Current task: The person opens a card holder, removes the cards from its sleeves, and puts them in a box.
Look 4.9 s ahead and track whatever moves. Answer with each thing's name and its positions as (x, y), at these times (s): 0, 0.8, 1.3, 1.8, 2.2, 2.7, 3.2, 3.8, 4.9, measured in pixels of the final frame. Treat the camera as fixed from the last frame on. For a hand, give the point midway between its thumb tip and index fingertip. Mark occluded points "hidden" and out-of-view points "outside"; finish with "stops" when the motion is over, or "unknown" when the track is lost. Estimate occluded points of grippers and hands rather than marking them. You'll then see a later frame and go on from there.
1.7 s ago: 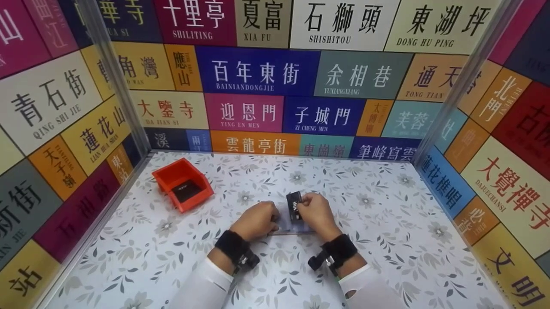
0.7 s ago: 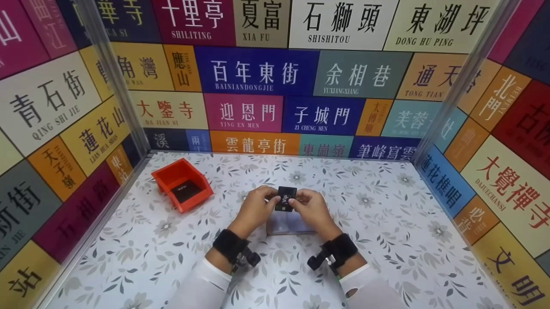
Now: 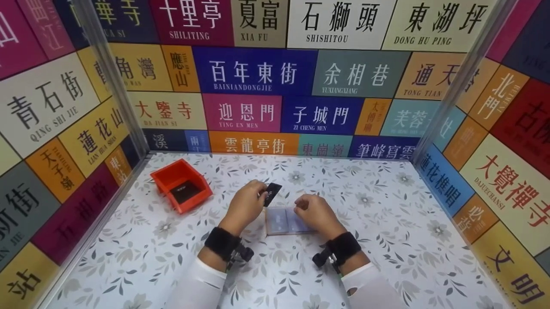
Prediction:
black card: (271, 193) (223, 179) (199, 182) (194, 186) (190, 189) (185, 192) stops
left hand: (273, 188) (223, 175) (194, 174) (201, 186) (207, 191) (243, 191) (279, 209) (279, 215) (280, 219)
right hand: (300, 204) (306, 213) (306, 214) (306, 214) (306, 214) (306, 214) (307, 214) (306, 214) (292, 211)

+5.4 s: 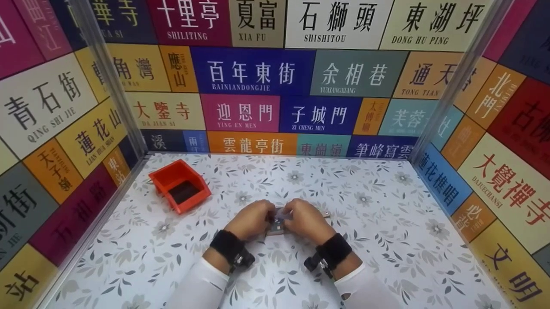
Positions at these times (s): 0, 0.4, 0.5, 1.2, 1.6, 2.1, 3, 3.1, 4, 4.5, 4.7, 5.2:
black card: (278, 222) (278, 222) (278, 222) (280, 220) (284, 219) (285, 217) (296, 204) (296, 202) (284, 203) (279, 200) (276, 199) (257, 192)
left hand: (276, 218) (277, 220) (278, 220) (282, 220) (284, 220) (283, 221) (282, 217) (281, 212) (285, 194) (281, 194) (278, 192) (260, 189)
right hand: (290, 214) (305, 205) (308, 205) (299, 208) (297, 208) (298, 207) (305, 198) (304, 196) (293, 200) (298, 207) (300, 212) (300, 213)

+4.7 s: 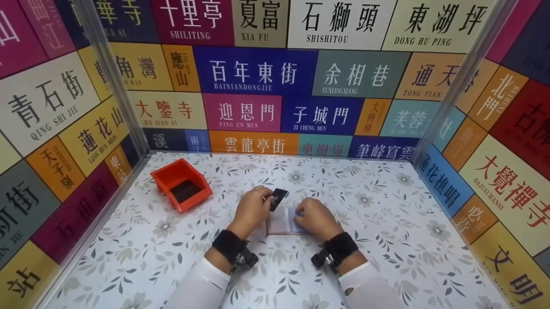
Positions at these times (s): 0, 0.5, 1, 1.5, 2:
black card: (277, 199) (259, 192) (215, 181) (202, 186) hidden
left hand: (279, 192) (261, 189) (214, 180) (198, 181) (204, 188)

